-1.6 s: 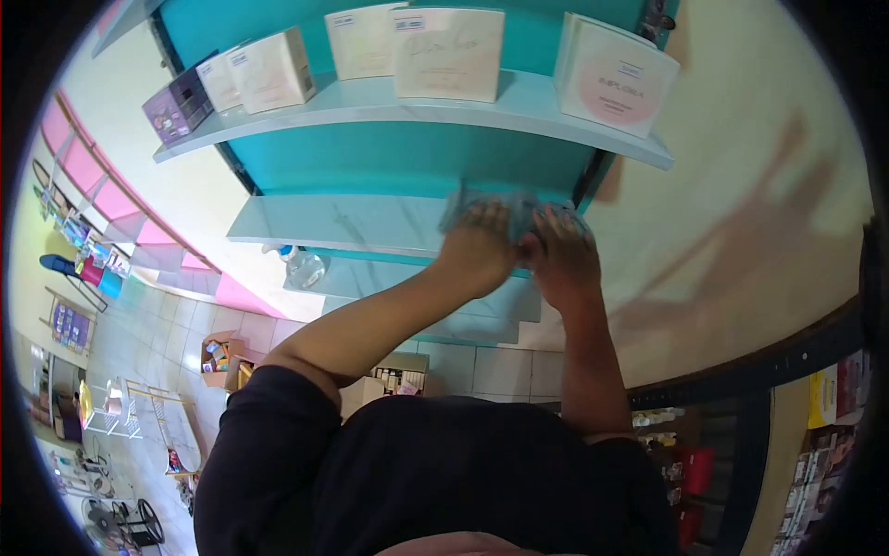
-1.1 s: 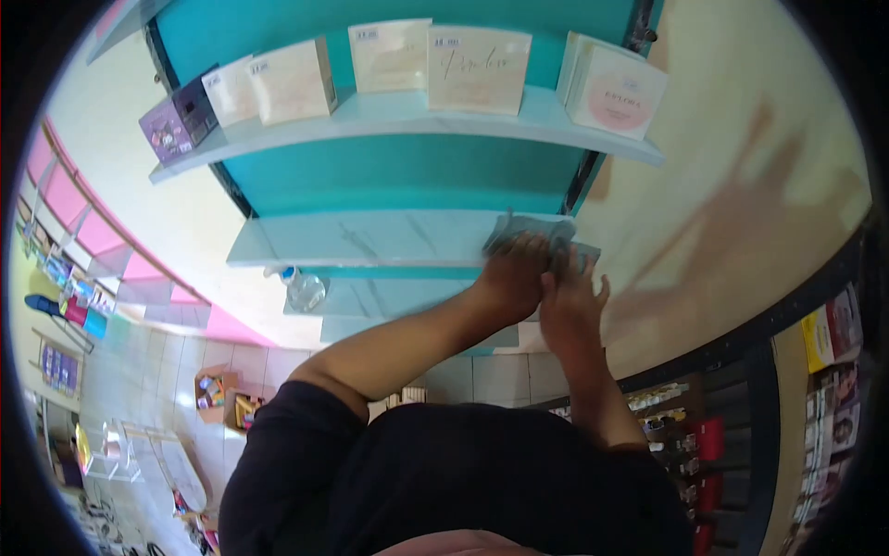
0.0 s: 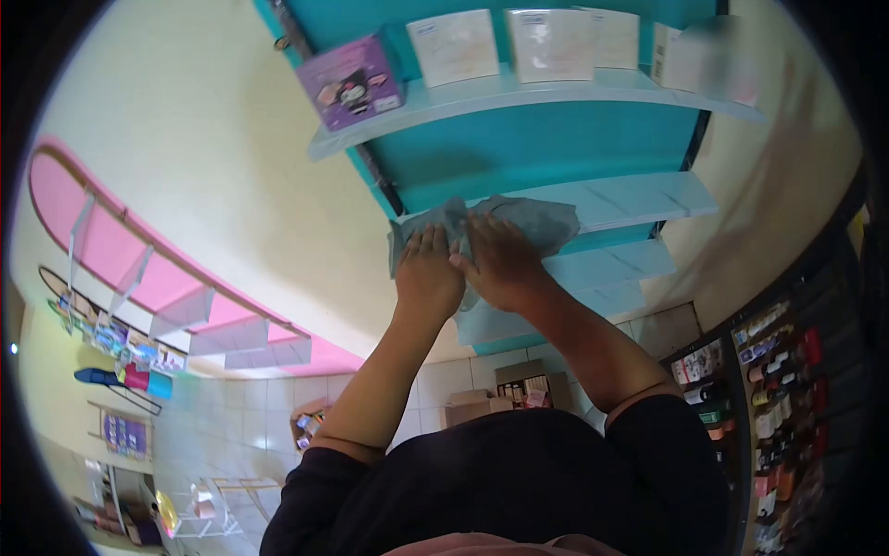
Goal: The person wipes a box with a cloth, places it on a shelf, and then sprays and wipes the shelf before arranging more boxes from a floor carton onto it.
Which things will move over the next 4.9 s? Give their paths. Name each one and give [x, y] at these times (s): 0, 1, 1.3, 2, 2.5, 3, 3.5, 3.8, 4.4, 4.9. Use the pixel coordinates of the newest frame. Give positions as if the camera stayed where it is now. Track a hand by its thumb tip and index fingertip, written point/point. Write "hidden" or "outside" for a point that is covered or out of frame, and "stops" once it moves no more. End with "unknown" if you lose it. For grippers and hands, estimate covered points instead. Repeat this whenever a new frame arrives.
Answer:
grey cleaning cloth: [486, 225] [485, 224] [556, 211] [688, 193] [704, 305] [644, 284] [646, 223] [693, 214] [616, 254] [578, 268]
left hand: [450, 249]/[438, 228] [454, 227]/[435, 211] [573, 207]/[515, 190] [715, 204]/[691, 177] [706, 293]/[702, 291] [649, 294]/[644, 268] [680, 245]/[678, 211] [718, 242]/[724, 210] [599, 254]/[601, 257] [454, 500]/[440, 508]
right hand: [453, 256]/[471, 222] [695, 214]/[689, 196] [713, 204]/[709, 193] [740, 217]/[703, 201] [727, 282]/[696, 272] [680, 292]/[643, 302] [726, 252]/[685, 251] [742, 245]/[708, 235] [619, 311]/[624, 270] [570, 324]/[570, 297]

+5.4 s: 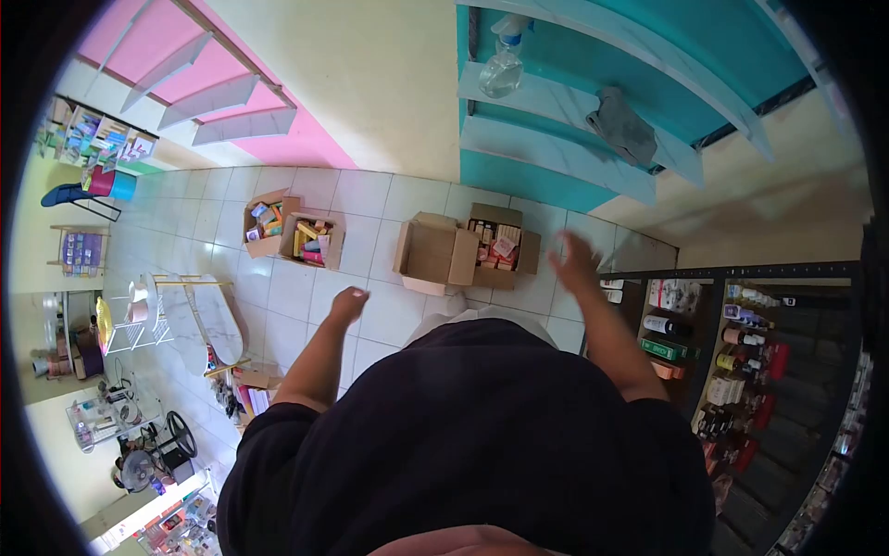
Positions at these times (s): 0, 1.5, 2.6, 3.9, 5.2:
left hand: [369, 293]/[363, 296] [469, 296]/[461, 298] [469, 280]/[458, 261] [485, 251]/[487, 241] [499, 249]/[491, 229]
right hand: [549, 257]/[561, 234] [492, 302]/[492, 301] [500, 262]/[506, 248] [487, 236]/[490, 224] [511, 248]/[514, 227]

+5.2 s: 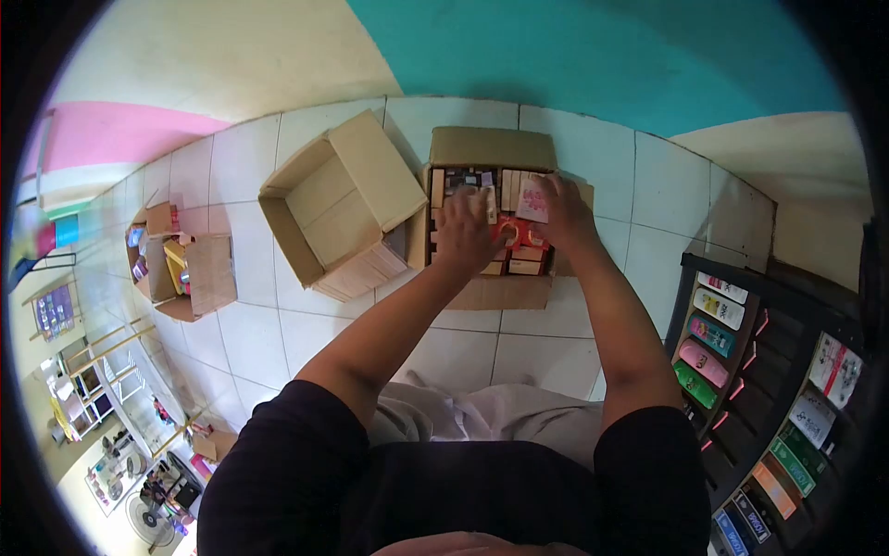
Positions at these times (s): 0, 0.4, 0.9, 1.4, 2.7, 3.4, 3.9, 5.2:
small red packet with round emblem: [508, 232] [511, 227] [489, 193] [454, 183] [440, 184] [440, 184] [440, 184] hidden
small red packet with round emblem: [535, 235] [535, 232] [532, 227] [533, 233] [489, 192] [489, 192] [489, 192] hidden
left hand: [509, 235]/[484, 189] [507, 243]/[507, 220] [487, 212]/[481, 179] [465, 201]/[443, 173] [476, 279]/[465, 249] [481, 263]/[469, 247] [492, 263]/[473, 241] unknown
right hand: [537, 226]/[540, 176] [534, 249]/[544, 222] [531, 242]/[542, 212] [536, 242]/[541, 218] [505, 263]/[511, 243] [501, 257]/[515, 240] [511, 247]/[519, 233] unknown

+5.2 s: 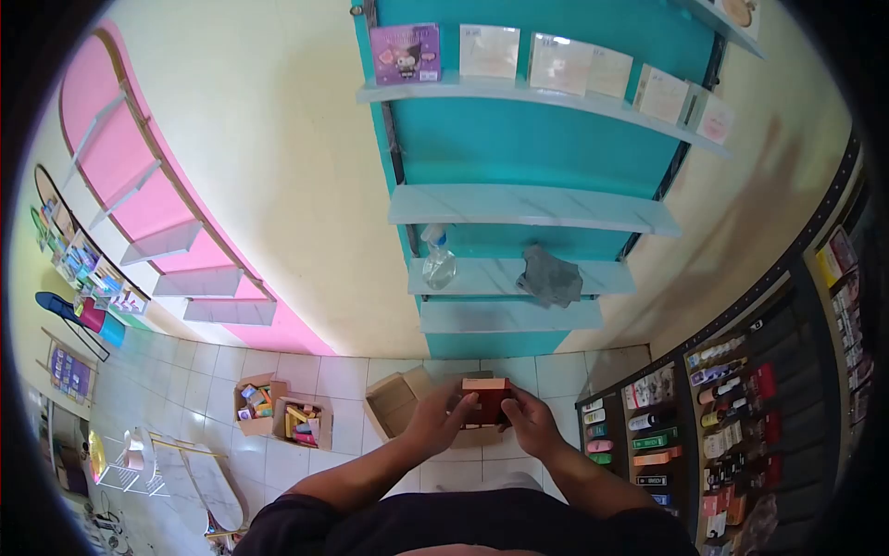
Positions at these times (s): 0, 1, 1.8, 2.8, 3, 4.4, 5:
red box with gold top: [483, 400] [413, 174] stops
left hand: [475, 397]/[469, 382] [400, 178]/[395, 165] [401, 189]/[393, 179] [402, 191]/[396, 179] [405, 192]/[398, 179] [404, 196]/[399, 184] [398, 202]/[388, 188]
right hand: [504, 402]/[497, 382] [422, 184]/[428, 170] [424, 193]/[430, 175] [426, 193]/[432, 176] [428, 192]/[433, 175] [429, 195]/[432, 171] [438, 200]/[444, 172]

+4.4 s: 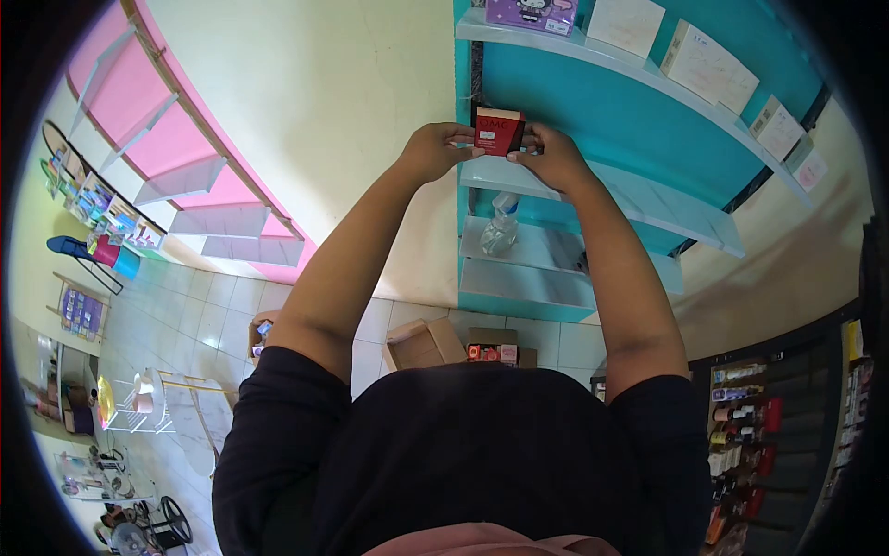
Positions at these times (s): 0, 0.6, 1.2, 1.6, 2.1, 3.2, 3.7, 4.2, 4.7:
red box with gold top: hidden hidden [492, 381] [492, 381] [492, 381] [492, 382] [507, 374] [509, 326] [522, 190]
left hand: [481, 154]/[473, 137] [473, 159]/[461, 140] [443, 423]/[430, 418] [467, 418]/[461, 414] [485, 395]/[480, 386] [487, 389]/[488, 379] [497, 383]/[496, 370] [496, 339]/[489, 309] [500, 199]/[481, 172]
right hand: [511, 159]/[516, 130] [519, 165]/[528, 134] [559, 428]/[562, 422] [510, 416]/[511, 413] [495, 399]/[499, 391] [497, 384]/[496, 381] [507, 386]/[514, 373] [519, 346]/[530, 320] [537, 208]/[551, 174]

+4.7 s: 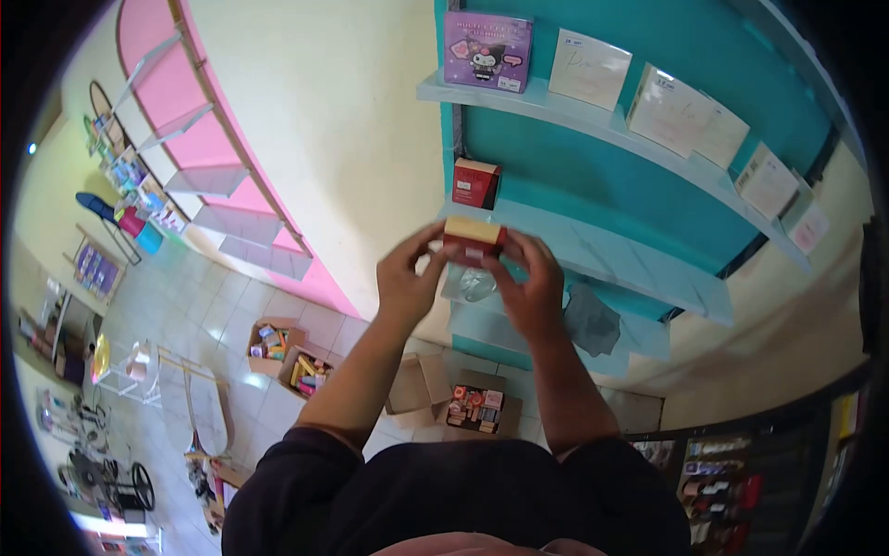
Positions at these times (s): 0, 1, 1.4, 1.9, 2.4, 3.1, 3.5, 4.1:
red box with gold top: [472, 242] [468, 200] [469, 201] [469, 201] [469, 201] hidden hidden hidden
left hand: [452, 248]/[441, 222] [451, 212]/[450, 190] [451, 211]/[451, 191] [452, 210]/[451, 190] [435, 218]/[431, 190] [429, 409]/[435, 403] [468, 454]/[469, 451] [469, 439]/[469, 432]
right hand: [487, 260]/[505, 229] [477, 223]/[492, 203] [478, 225]/[493, 206] [479, 225]/[493, 203] [507, 241]/[522, 223] [483, 472]/[481, 468] [481, 470]/[480, 468] [484, 446]/[492, 440]

